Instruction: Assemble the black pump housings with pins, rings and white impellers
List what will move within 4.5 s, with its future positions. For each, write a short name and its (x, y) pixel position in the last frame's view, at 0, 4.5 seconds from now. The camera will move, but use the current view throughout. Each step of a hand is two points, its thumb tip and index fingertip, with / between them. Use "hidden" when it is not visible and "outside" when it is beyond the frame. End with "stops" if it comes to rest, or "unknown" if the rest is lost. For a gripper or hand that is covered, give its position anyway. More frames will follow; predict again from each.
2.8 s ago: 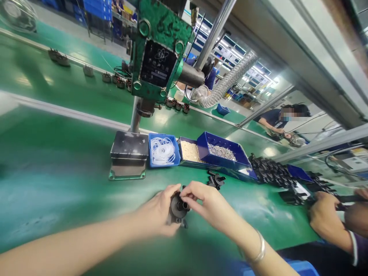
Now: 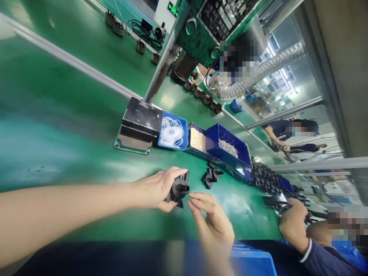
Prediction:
left hand: (172, 202)/(186, 171) (172, 225)/(187, 213)
right hand: (190, 205)/(189, 204) (276, 171)/(272, 179)

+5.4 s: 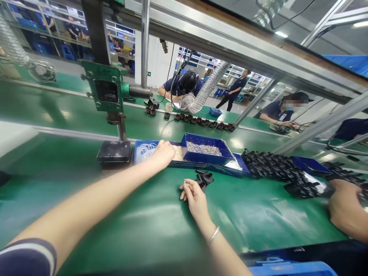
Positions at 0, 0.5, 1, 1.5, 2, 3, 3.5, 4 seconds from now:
white shaft pin: (186, 185) (184, 186) (186, 187) (165, 189) (162, 195) (207, 173) (169, 216) (171, 192)
small cream ring: hidden hidden hidden (156, 190) (159, 195) (206, 169) (167, 215) (169, 190)
left hand: (176, 155)/(174, 157) (181, 154)/(178, 151) (175, 180)/(173, 179) (157, 185)/(155, 195) (159, 191)/(156, 198) (161, 203)/(160, 180) (161, 212)/(171, 192) (145, 178)/(161, 179)
right hand: (186, 185)/(184, 182) (185, 183)/(185, 185) (188, 181)/(187, 183) (167, 190)/(167, 190) (164, 196)/(165, 202) (203, 174)/(202, 177) (167, 209)/(169, 222) (168, 195)/(166, 198)

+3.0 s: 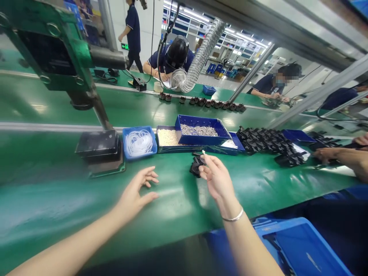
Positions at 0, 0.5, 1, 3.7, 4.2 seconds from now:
black pump body with white impeller: outside outside outside (61, 206) (124, 196)
black pump cover with spouts: hidden hidden (145, 183) (148, 194) (116, 170)
white shaft pin: (204, 156) (167, 205) (167, 180) (144, 205) (111, 183)
small cream ring: (203, 152) (165, 204) (165, 178) hidden hidden
left hand: (158, 191)/(155, 169) (160, 200)/(168, 179) (137, 169)/(156, 167) (48, 237)/(37, 195) (114, 218)/(111, 177)
right hand: (200, 158)/(199, 160) (164, 199)/(168, 210) (164, 184)/(163, 186) (149, 188)/(152, 187) (113, 164)/(120, 165)

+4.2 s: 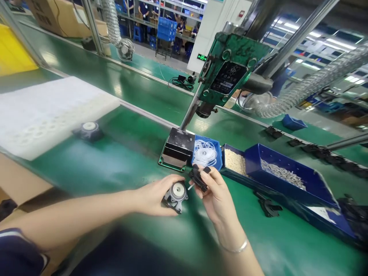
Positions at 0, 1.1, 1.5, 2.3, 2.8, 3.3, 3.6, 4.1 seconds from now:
black pump body with white impeller: (176, 195) (169, 191) (169, 193) (181, 135) (185, 135) (183, 135) (183, 137) (193, 209)
black pump cover with spouts: (199, 178) (177, 182) (177, 186) (185, 127) (188, 128) (186, 127) (186, 131) (200, 204)
press lever with red knob: (305, 29) (305, 29) (305, 29) hidden hidden hidden hidden (319, 35)
left hand: (176, 215)/(184, 177) (179, 207)/(183, 180) (178, 208)/(179, 182) (193, 150)/(189, 126) (194, 149)/(193, 124) (191, 149)/(190, 124) (191, 148)/(189, 125) (193, 219)/(200, 198)
right hand: (200, 171)/(201, 174) (176, 184)/(184, 189) (175, 184)/(184, 190) unknown

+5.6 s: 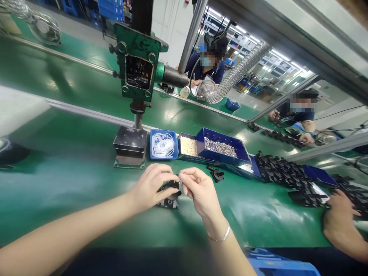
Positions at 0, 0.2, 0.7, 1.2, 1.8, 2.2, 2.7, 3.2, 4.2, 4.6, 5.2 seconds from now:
small silver screw: (179, 179) (176, 182) (165, 188) (163, 189) hidden hidden hidden hidden hidden hidden hidden
small silver screw: hidden hidden (180, 187) (180, 193) (179, 198) hidden hidden hidden hidden hidden hidden
small silver screw: hidden hidden hidden hidden hidden hidden hidden (207, 140) (172, 181) (170, 181) hidden
left hand: (174, 190)/(176, 179) (176, 189)/(178, 187) (164, 186)/(163, 189) (162, 190)/(164, 187) (161, 195)/(166, 192) (158, 197)/(165, 193) (169, 209)/(177, 185) (170, 208)/(178, 190) (170, 210)/(170, 174) (170, 211)/(170, 174) (169, 210)/(175, 186)
right hand: (180, 175)/(180, 175) (177, 178)/(178, 179) (184, 187)/(184, 185) (184, 195)/(181, 195) (182, 201)/(178, 194) (181, 204)/(178, 192) (224, 150)/(222, 146) (206, 139)/(210, 143) (178, 184)/(172, 185) (177, 186)/(170, 185) (187, 198)/(183, 198)

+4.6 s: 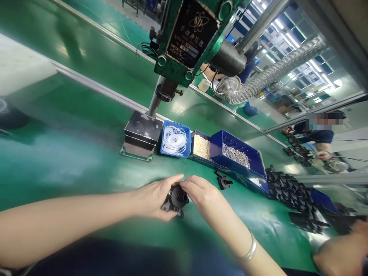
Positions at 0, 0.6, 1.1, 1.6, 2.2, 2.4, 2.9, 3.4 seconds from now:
small silver screw: hidden (194, 210) (174, 212) stops
left hand: (174, 214)/(181, 176) (173, 213)/(184, 189) stops
right hand: (187, 191)/(179, 187) (200, 209)/(196, 208) (180, 218)/(175, 212) (182, 229)/(177, 213) (179, 233)/(173, 212) (181, 227)/(174, 210) (179, 235)/(173, 215) (183, 228)/(175, 213)

